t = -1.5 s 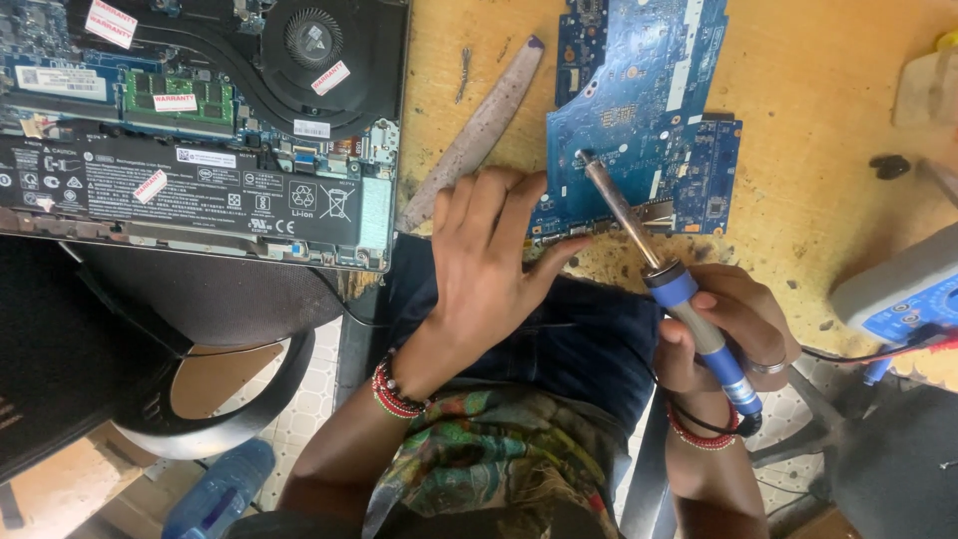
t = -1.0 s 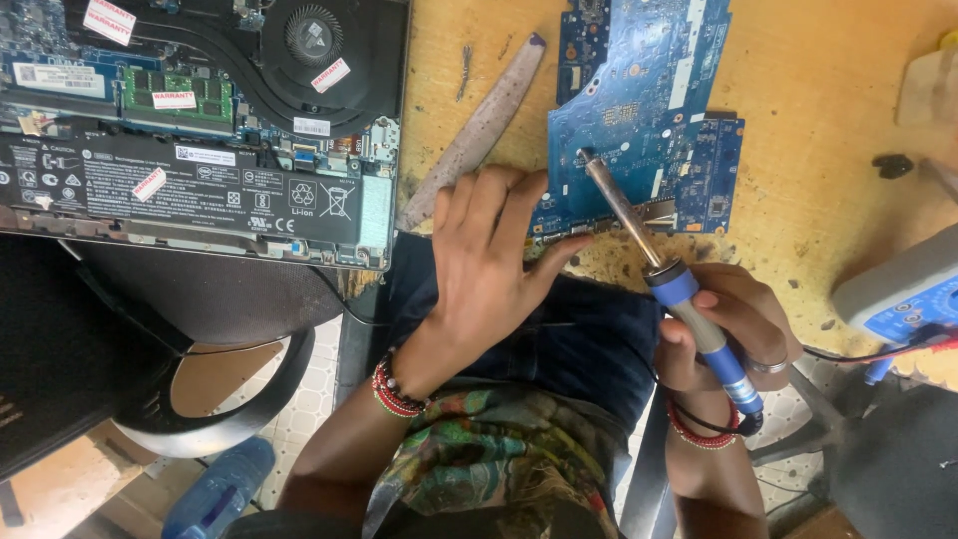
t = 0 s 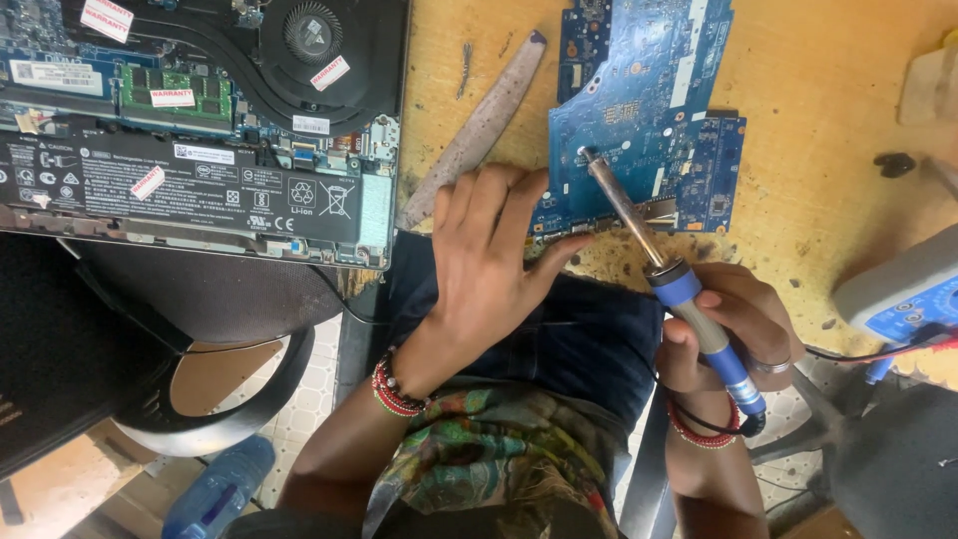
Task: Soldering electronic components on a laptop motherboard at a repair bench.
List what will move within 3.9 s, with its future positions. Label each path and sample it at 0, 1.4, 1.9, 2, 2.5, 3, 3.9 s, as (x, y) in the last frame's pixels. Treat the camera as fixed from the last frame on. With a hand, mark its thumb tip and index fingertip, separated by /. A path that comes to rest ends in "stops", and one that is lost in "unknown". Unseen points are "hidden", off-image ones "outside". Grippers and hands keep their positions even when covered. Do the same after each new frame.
blue-handled soldering iron: (674, 283) (673, 286) (676, 285) (676, 285) (681, 285) (677, 284) (736, 277)
right hand: (678, 325)/(709, 304) (676, 329)/(709, 303) (679, 326)/(711, 302) (680, 326)/(710, 303) (688, 329)/(718, 300) (681, 326)/(715, 301) (768, 317)/(778, 288)

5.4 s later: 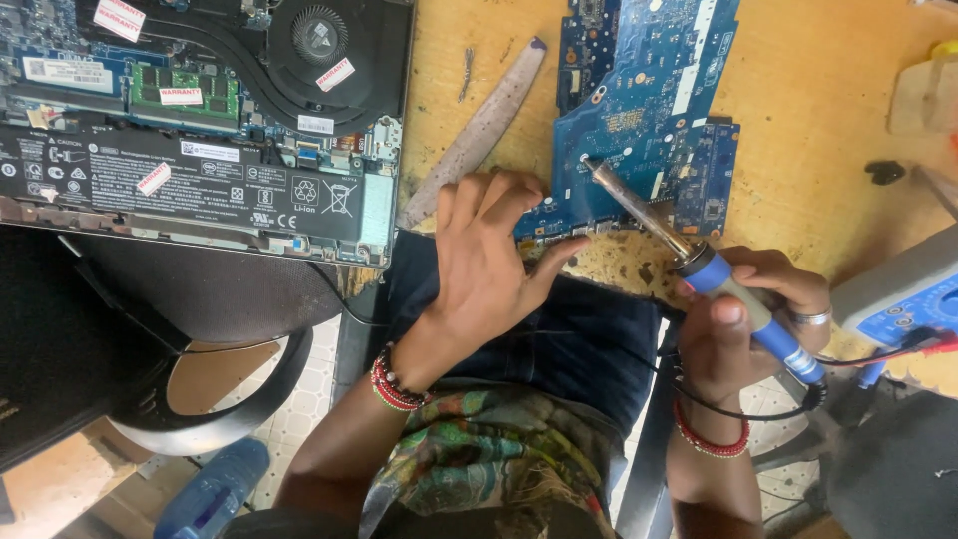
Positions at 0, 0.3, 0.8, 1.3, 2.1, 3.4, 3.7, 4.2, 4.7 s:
blue-handled soldering iron: (705, 271) (706, 276) (708, 270) (714, 271) (820, 248) (765, 270) (761, 283) (681, 312) (688, 313)
teal laptop motherboard: (629, 123) (632, 123) (630, 122) (630, 121) (612, 132) (571, 199) stops
flat curved metal blade: (481, 135) (481, 135) (481, 135) (481, 135) (481, 135) (478, 137) (516, 165) (573, 194) (575, 196)
left hand: (593, 242)/(543, 202) (592, 238)/(540, 198) (593, 239)/(546, 204) (592, 239)/(546, 205) (599, 243)/(540, 193) (446, 193)/(443, 189) (445, 230)/(497, 184) (492, 236)/(557, 214) (493, 231)/(555, 228)
right hand: (728, 305)/(743, 282) (730, 308)/(747, 286) (731, 307)/(746, 282) (740, 307)/(752, 281) (887, 264)/(837, 261) (808, 308)/(811, 287) (793, 329)/(809, 301) (675, 349)/(721, 332) (688, 355)/(722, 333)

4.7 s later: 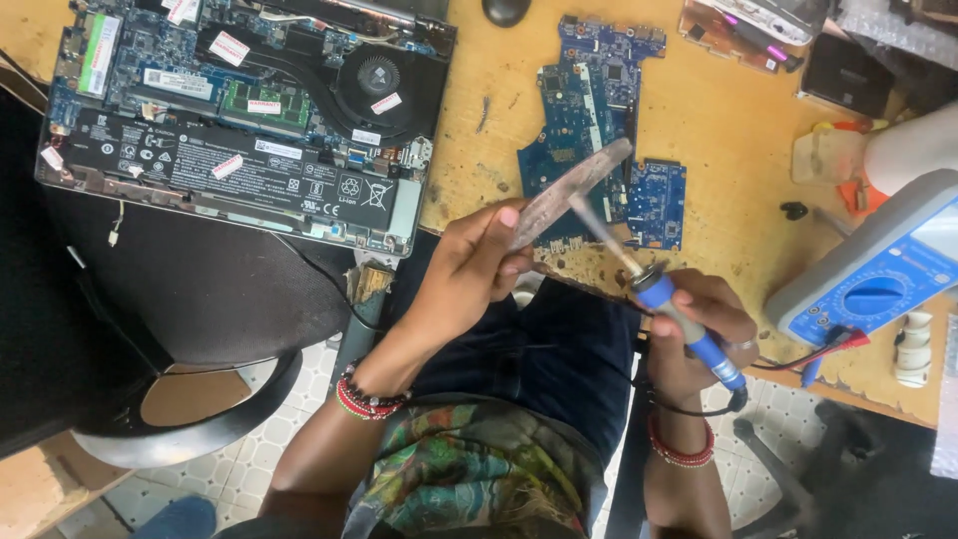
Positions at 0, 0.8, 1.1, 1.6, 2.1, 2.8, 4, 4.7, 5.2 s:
blue-handled soldering iron: (653, 289) (740, 255) (754, 257) (754, 257) (671, 292) (649, 283) (650, 276) stops
teal laptop motherboard: (569, 156) (569, 156) (569, 156) (579, 154) (636, 130) (612, 138) stops
flat curved metal blade: (566, 190) (494, 136) (493, 144) stops
left hand: (504, 212)/(551, 213) (470, 181)/(473, 142) (512, 207)/(503, 175) (552, 263)/(526, 209) (552, 239)/(545, 202) stops
right hand: (654, 322)/(680, 305) (776, 272)/(766, 271) (794, 273)/(773, 264) (784, 280)/(778, 271) (678, 318)/(696, 303) (648, 315)/(676, 297) (655, 306)/(679, 285) stops

